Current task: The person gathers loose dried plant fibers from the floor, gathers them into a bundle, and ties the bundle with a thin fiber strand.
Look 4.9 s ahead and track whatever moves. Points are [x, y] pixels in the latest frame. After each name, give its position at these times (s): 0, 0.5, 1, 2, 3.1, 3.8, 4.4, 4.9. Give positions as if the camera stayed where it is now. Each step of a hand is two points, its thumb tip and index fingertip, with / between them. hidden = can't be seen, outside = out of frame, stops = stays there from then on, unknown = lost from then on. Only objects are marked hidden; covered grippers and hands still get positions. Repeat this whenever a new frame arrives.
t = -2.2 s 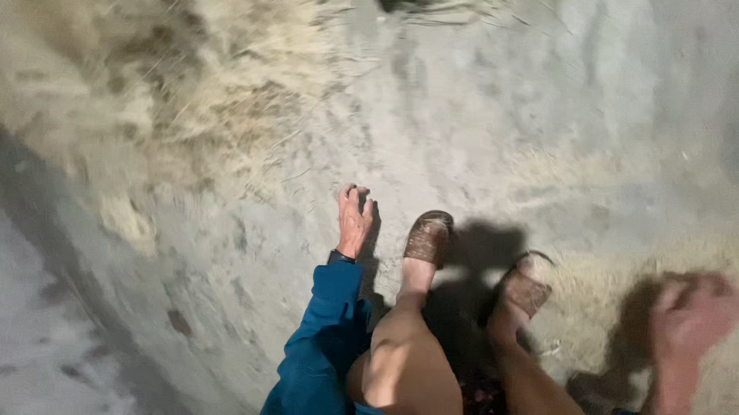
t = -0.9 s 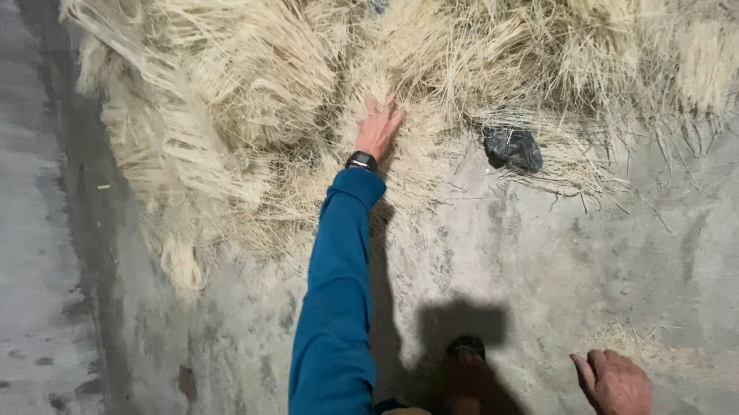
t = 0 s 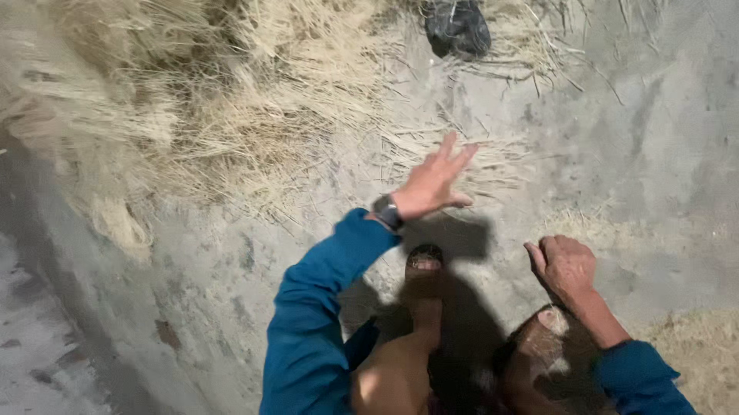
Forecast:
crumpled black plastic bag: [457, 28] [457, 28] [457, 28] [457, 28] hidden [476, 69] [490, 71] [541, 143]
bundle of dried plant fibers: [468, 165] [466, 204] stops
left hand: [462, 201]/[471, 147] [345, 68]/[378, 41] [362, 91]/[367, 87] [431, 187]/[433, 151] [389, 194]/[391, 168] [388, 194]/[390, 166] [386, 189]/[390, 158] [383, 186]/[391, 158]

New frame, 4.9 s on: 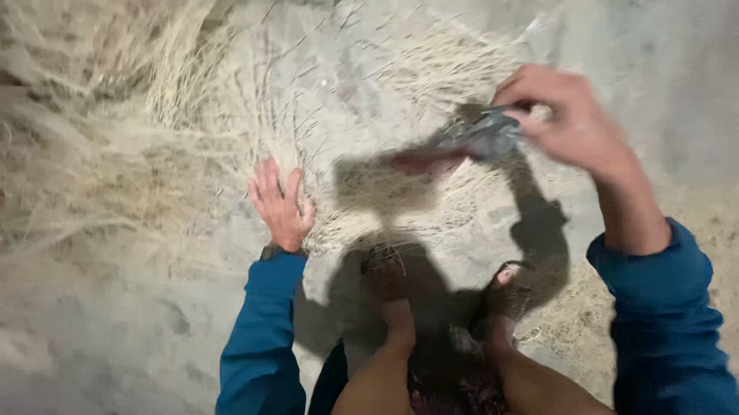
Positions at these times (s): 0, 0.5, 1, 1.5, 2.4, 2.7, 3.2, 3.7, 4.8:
bundle of dried plant fibers: [393, 196] [393, 196] [428, 193] [417, 198] [449, 172] [528, 181] [670, 282] [654, 266] [557, 279]
left hand: [305, 206]/[302, 175] [364, 178]/[339, 115] [420, 106]/[419, 73] [390, 41]/[391, 4] [431, 154]/[431, 118] [545, 226]/[526, 204] [656, 320]/[643, 292] [647, 296]/[624, 290] [621, 302]/[606, 306]
right hand: [507, 128]/[503, 121] outside [455, 228]/[447, 204] [476, 226]/[461, 218] [478, 239]/[478, 214] [612, 232]/[592, 200] outside outside/[731, 195] [571, 219]/[566, 188]

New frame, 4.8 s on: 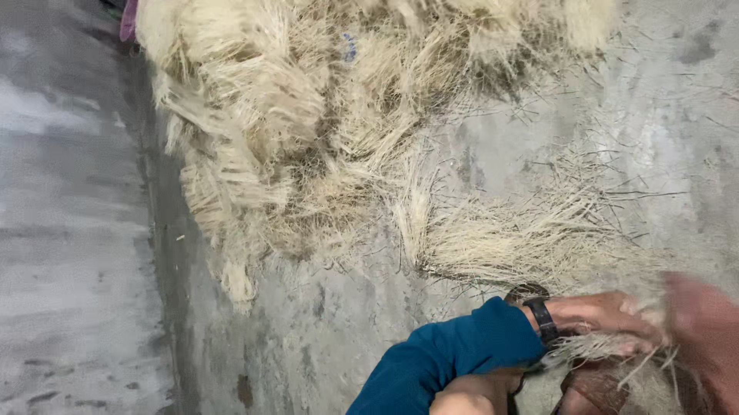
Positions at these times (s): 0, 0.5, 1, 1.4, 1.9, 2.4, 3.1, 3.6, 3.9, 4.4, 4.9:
bundle of dried plant fibers: [624, 337] [632, 331] [635, 332] [629, 315] [635, 315] [649, 300] [652, 311] [624, 318] [642, 303] [637, 318] [636, 319]
left hand: [671, 344]/[660, 353] [671, 336]/[665, 326] [661, 343]/[659, 329] [671, 313]/[650, 313] [675, 321]/[656, 325] [667, 307]/[687, 304] [675, 332]/[661, 354] [664, 317]/[656, 333] [667, 312]/[677, 316] [668, 329]/[671, 334] [664, 328]/[663, 346]
right hand: [667, 301]/[660, 269] [684, 295]/[642, 288] [669, 302]/[639, 296] [667, 282]/[658, 273] [661, 287]/[652, 285] unknown

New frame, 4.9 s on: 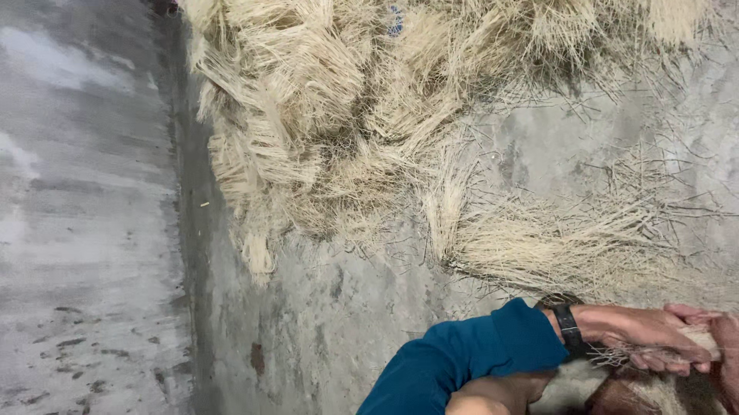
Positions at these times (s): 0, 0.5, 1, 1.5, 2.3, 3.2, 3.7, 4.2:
bundle of dried plant fibers: [681, 346] [669, 347] [705, 340] outside outside outside outside [727, 358]
left hand: [719, 363]/[713, 380] [703, 357]/[680, 369] outside/[721, 368] [736, 177]/outside outside [613, 313]/[625, 281] [268, 264]/[253, 266] [682, 317]/[689, 289]
right hand: [695, 310]/[667, 308] [685, 323]/[679, 308] outside/[693, 312] outside outside outside unknown

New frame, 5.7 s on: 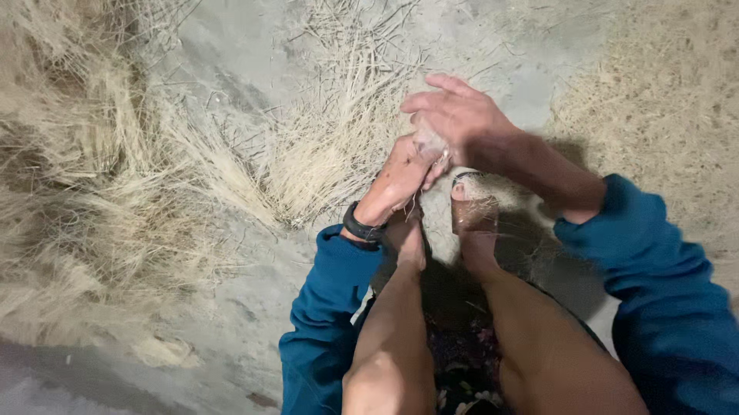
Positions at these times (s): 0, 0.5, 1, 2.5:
bundle of dried plant fibers: [432, 144] [440, 149] [457, 134] hidden
tuft of long straight dried fibers: [229, 175] [229, 175] [229, 175] [214, 165]
left hand: [437, 150]/[443, 162] [453, 164]/[467, 145] [437, 166]/[452, 151] [246, 215]/[220, 203]
right hand: [431, 121]/[422, 103] [435, 132]/[419, 132] [448, 140]/[436, 132] [488, 120]/[484, 108]

